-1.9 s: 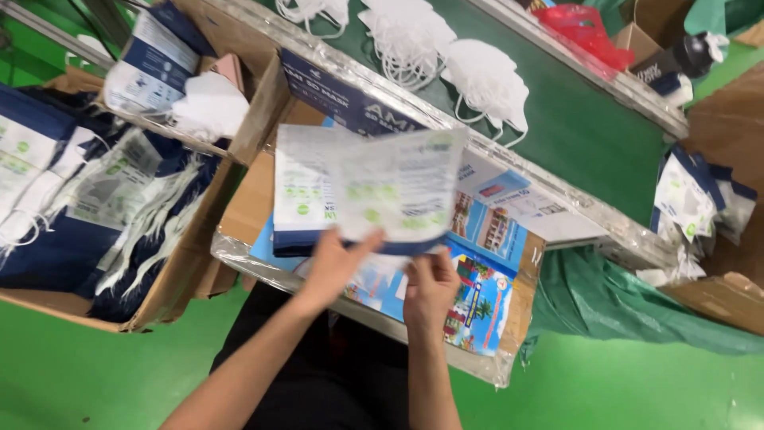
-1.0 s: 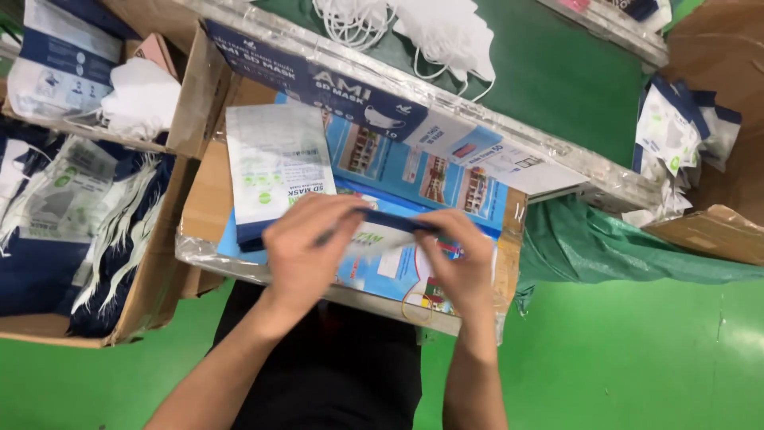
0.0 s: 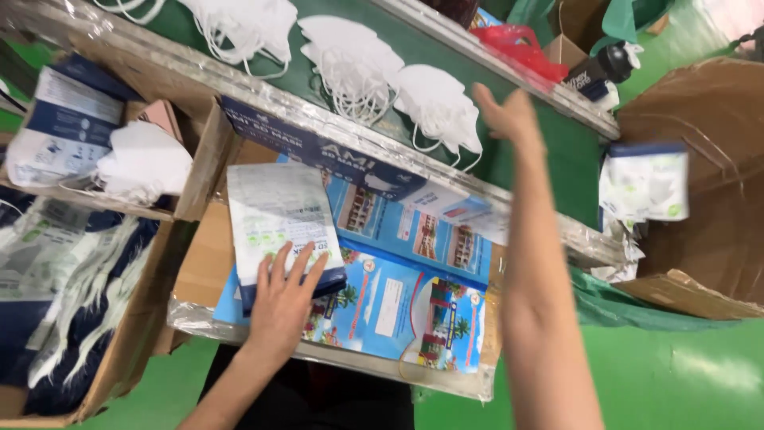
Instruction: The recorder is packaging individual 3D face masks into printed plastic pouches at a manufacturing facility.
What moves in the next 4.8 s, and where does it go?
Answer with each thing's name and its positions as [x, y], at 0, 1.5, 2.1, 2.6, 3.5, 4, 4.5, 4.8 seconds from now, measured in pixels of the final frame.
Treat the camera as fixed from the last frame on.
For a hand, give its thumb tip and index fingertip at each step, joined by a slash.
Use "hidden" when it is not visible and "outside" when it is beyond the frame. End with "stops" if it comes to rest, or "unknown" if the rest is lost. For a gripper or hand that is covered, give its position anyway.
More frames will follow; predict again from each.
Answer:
white and navy printed mask pouch: [284, 229] [284, 229] [284, 229] [278, 209] [344, 242] [366, 262] [310, 258] [367, 288]
stack of white folded masks: [438, 105] [414, 282] [390, 293] [324, 293] [354, 342] hidden hidden hidden
left hand: [310, 307]/[325, 255] [401, 295]/[404, 235] [303, 292]/[303, 283] [304, 273]/[305, 262] [347, 298]/[331, 275] [361, 315]/[355, 295] [345, 311]/[338, 296] [377, 334]/[363, 302]
right hand: [477, 100]/[518, 90] [394, 303]/[440, 246] [410, 274]/[410, 260] [333, 268]/[335, 253] [378, 282]/[385, 257] [380, 297]/[379, 281] [384, 316]/[377, 294] [413, 304]/[418, 276]

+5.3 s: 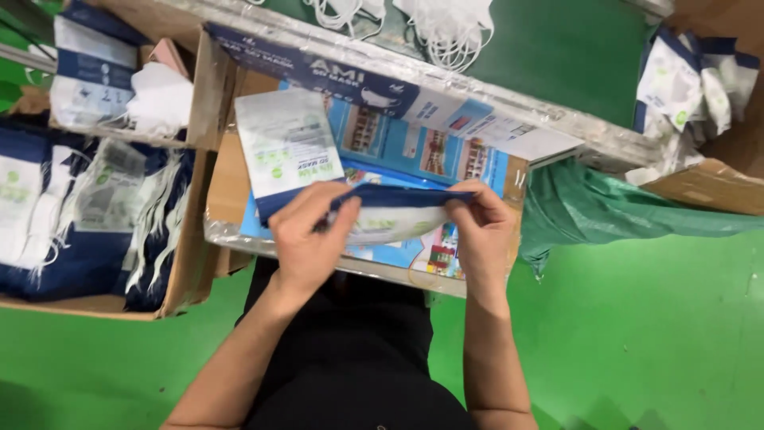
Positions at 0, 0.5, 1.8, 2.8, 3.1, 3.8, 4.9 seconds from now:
white and navy printed mask pouch: [400, 215] [604, 59] hidden hidden hidden hidden hidden
white and navy printed mask pouch: [288, 149] [288, 149] [288, 149] [273, 122] [320, 122] [353, 156] [319, 192]
stack of white folded masks: [448, 21] [448, 21] [397, 207] [349, 208] [372, 202] [392, 217] hidden
left hand: [355, 200]/[350, 189] [368, 170]/[359, 117] [395, 223]/[397, 163] [296, 184]/[295, 175] [325, 176]/[317, 173] [348, 194]/[353, 180] [314, 172]/[304, 157]
right hand: [442, 204]/[445, 195] [610, 83]/[639, 78] [392, 219]/[426, 164] [338, 179]/[348, 160] [359, 177]/[368, 164] [384, 187]/[380, 174] [387, 179]/[382, 167]

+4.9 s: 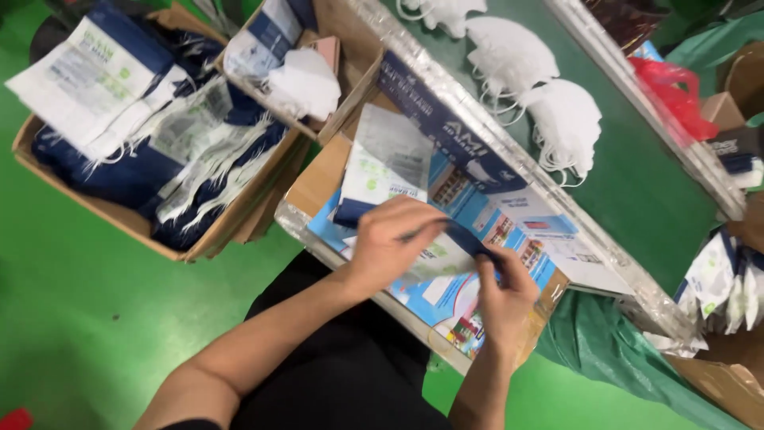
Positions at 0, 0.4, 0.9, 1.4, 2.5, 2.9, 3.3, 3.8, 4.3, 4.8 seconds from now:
white and navy printed mask pouch: [439, 251] [459, 279] outside outside hidden hidden hidden hidden hidden hidden
white and navy printed mask pouch: [386, 165] [386, 165] [386, 165] [386, 165] [386, 165] [404, 162] [435, 181] [415, 167] [464, 207] [458, 233]
stack of white folded masks: [563, 122] [563, 122] [563, 122] [549, 176] [503, 304] [408, 248] [438, 253] [422, 247] hidden hidden
left hand: [447, 235]/[447, 221] [464, 249]/[461, 239] [458, 250]/[467, 227] [515, 250]/[526, 177] [410, 229]/[419, 215] [394, 223]/[398, 215] [429, 228]/[429, 223] [414, 217]/[413, 204] [441, 241]/[442, 228] [437, 243]/[415, 190]
right hand: [476, 254]/[478, 244] [506, 264]/[505, 259] [620, 152]/[664, 152] [522, 201]/[564, 170] [495, 291]/[506, 280] [432, 233]/[436, 223] [439, 233]/[452, 227] [444, 238]/[441, 227] [459, 253]/[461, 239] [493, 249]/[498, 237]

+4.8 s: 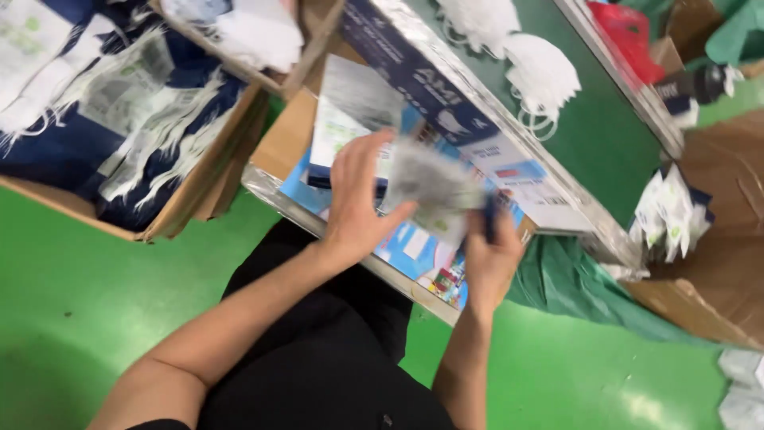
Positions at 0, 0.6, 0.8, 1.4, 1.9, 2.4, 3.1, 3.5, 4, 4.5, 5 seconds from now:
white and navy printed mask pouch: [439, 191] [462, 246] [646, 231] hidden hidden hidden hidden hidden hidden hidden hidden
white and navy printed mask pouch: [352, 119] [352, 119] [352, 119] [352, 119] [352, 119] [352, 119] [352, 119] [370, 126] [429, 192] [429, 161] [412, 146]
stack of white folded masks: [541, 74] [541, 74] [541, 74] [571, 80] [467, 222] [458, 235] [450, 227] [397, 219] [398, 254] [393, 239] [403, 227]
left hand: [419, 201]/[396, 146] [464, 215]/[458, 207] [438, 220]/[454, 190] [502, 197]/[521, 151] [440, 235]/[471, 202] [435, 237]/[471, 202] [367, 193]/[371, 186] [389, 204]/[390, 193] [388, 201]/[367, 173] [400, 194]/[405, 191] [394, 184]/[397, 177]
right hand: [475, 206]/[479, 194] [486, 227]/[488, 223] [644, 242]/[658, 248] [571, 96]/[587, 83] [447, 236]/[492, 207] [427, 244]/[495, 216] [468, 226]/[467, 217] [417, 200]/[416, 184] unknown

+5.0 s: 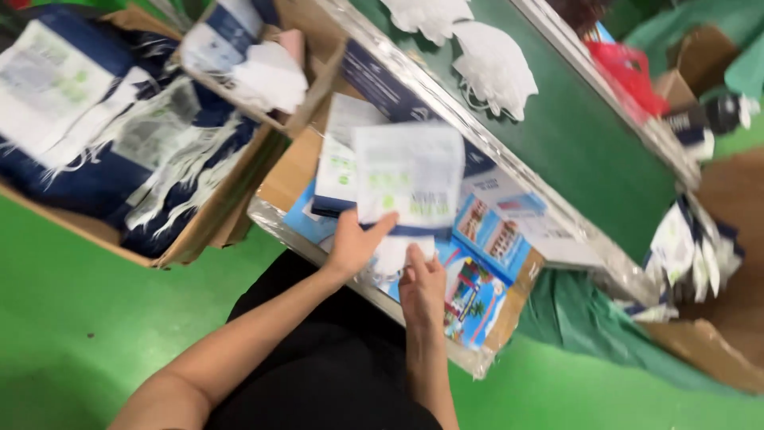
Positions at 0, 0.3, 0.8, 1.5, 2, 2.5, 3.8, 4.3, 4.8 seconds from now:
white and navy printed mask pouch: [408, 179] [422, 185] [456, 217] [484, 269] outside outside hidden hidden hidden
stack of white folded masks: [493, 66] [493, 66] [493, 66] [493, 66] [493, 66] [550, 125] [442, 280] [456, 276] [461, 289]
left hand: [391, 214]/[393, 208] [409, 233]/[412, 226] [417, 249]/[409, 224] [421, 236]/[412, 241] [352, 241]/[381, 210] [470, 234]/[484, 194] [321, 197]/[323, 184] [429, 299]/[456, 242] [428, 280]/[435, 271]
right hand: [422, 251]/[418, 243] [434, 244]/[435, 234] [452, 247]/[455, 239] [476, 258]/[480, 256] [655, 203]/[694, 198] [547, 137]/[556, 127] [452, 280]/[458, 269] [441, 287]/[474, 260] [433, 290]/[446, 268]

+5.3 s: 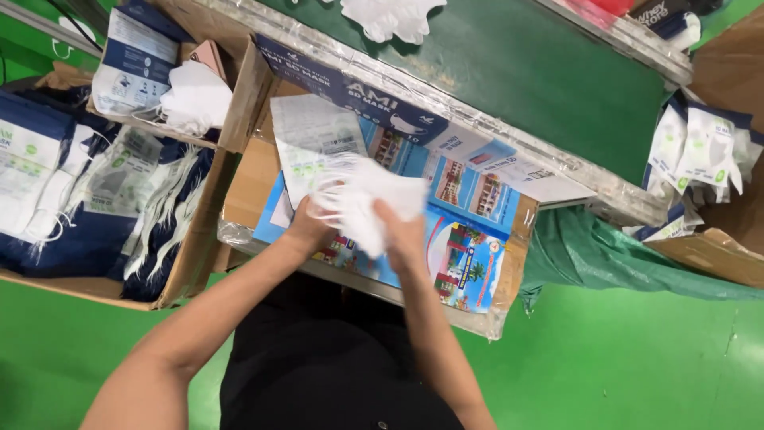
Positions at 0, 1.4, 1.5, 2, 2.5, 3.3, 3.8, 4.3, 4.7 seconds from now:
white and navy printed mask pouch: [316, 143] [376, 181] [370, 203] [375, 229] [448, 233] [693, 132] stops
stack of white folded masks: [370, 201] [433, 211] [436, 220] hidden hidden hidden hidden hidden hidden
stack of white folded masks: [392, 14] [392, 14] [392, 14] [392, 14] [392, 14] [483, 51] [439, 234] [425, 245] [489, 258]
left hand: [342, 214]/[351, 204] [395, 284]/[402, 260] [378, 226]/[381, 197] [365, 205]/[364, 203] [401, 226]/[397, 215] [414, 205]/[420, 167] [410, 244]/[422, 205] [408, 247]/[419, 192] [350, 206]/[352, 197]
right hand: [378, 205]/[381, 190] [407, 223]/[409, 205] [413, 234]/[411, 215] [428, 240]/[425, 224] [489, 226]/[508, 218] [479, 70]/[506, 60] [425, 249]/[467, 201] [401, 267]/[436, 216] [464, 242]/[470, 225]

